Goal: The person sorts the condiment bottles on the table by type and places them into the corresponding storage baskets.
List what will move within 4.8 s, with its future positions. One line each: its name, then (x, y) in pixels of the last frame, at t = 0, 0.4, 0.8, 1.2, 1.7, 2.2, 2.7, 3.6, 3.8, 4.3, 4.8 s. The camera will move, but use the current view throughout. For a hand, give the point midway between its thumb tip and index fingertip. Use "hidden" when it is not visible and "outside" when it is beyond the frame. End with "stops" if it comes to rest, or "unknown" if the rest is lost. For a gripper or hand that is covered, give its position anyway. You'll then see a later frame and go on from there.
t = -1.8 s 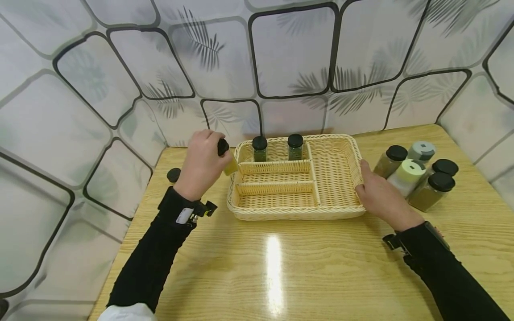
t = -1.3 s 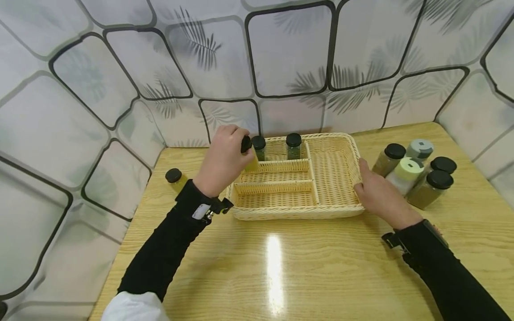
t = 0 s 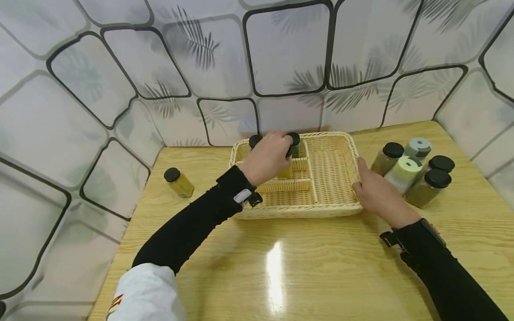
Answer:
small yellow spice jar with black lid: (286, 169) (289, 169) (294, 170) (297, 168) (296, 169) (298, 169) (293, 166) stops
left hand: (286, 154) (291, 157) (292, 160) (296, 160) (297, 159) (299, 158) (297, 155) (248, 147) (229, 146) (200, 150) (180, 158)

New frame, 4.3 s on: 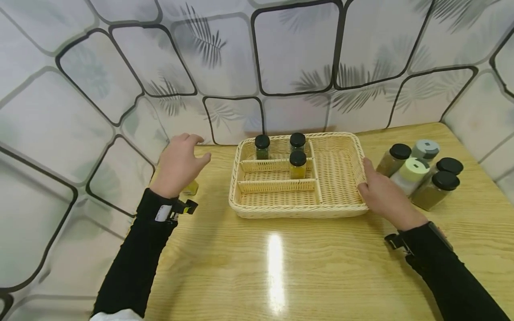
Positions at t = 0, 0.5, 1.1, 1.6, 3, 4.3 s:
small yellow spice jar with black lid: (191, 187) (191, 187) (186, 181) (187, 181) (191, 175) (214, 157)
left hand: (206, 148) (186, 156) (184, 167) (185, 169) (187, 164) (212, 145)

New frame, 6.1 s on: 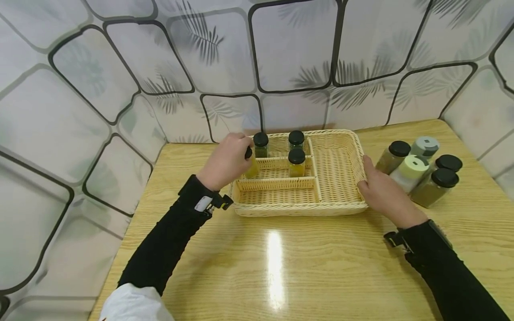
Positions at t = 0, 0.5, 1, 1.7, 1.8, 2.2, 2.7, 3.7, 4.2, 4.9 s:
left hand: (250, 153) (251, 157) (254, 161) (254, 162) (254, 162) (256, 163) (256, 161) (245, 160) (237, 165) (238, 173)

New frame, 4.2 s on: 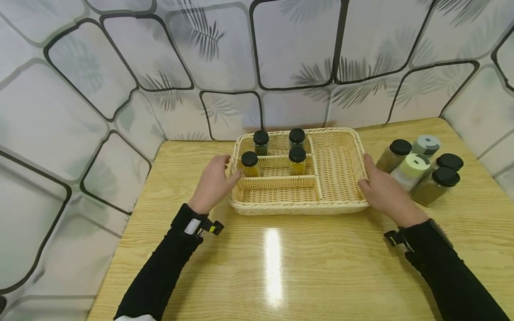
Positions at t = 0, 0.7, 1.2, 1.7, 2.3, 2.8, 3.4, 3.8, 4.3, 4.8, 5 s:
tall brown spice jar with black lid: (434, 186) (434, 186) (434, 186) (434, 186) (434, 186) (434, 186) (434, 186) (434, 186) (434, 186) (434, 186) (420, 186)
right hand: (363, 163) (363, 163) (363, 163) (363, 163) (362, 165) (362, 164) (362, 165) (381, 161) (410, 160) (441, 166) (445, 171)

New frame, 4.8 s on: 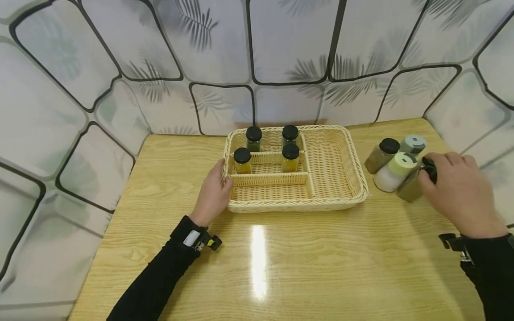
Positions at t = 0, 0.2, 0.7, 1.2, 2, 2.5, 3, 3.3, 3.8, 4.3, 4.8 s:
tall brown spice jar with black lid: (415, 185) (417, 185) (417, 185) (413, 187) (410, 186) (388, 171) (343, 166) (314, 166) (287, 173) (271, 177) (256, 184)
right hand: (427, 165) (431, 169) (427, 173) (424, 175) (420, 174) (397, 162) (352, 155) (323, 156) (295, 163) (275, 168) (257, 177)

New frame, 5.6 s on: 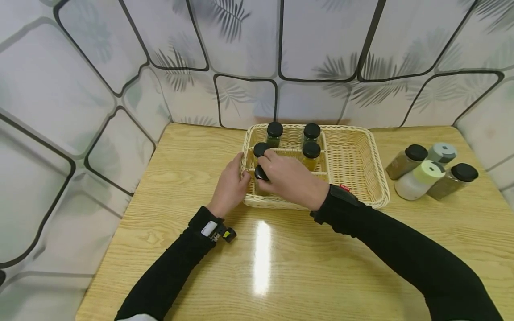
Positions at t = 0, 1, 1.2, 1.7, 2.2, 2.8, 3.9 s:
right hand: (260, 173) (258, 171) (258, 169) (265, 166) (287, 163) (331, 156) (428, 153)

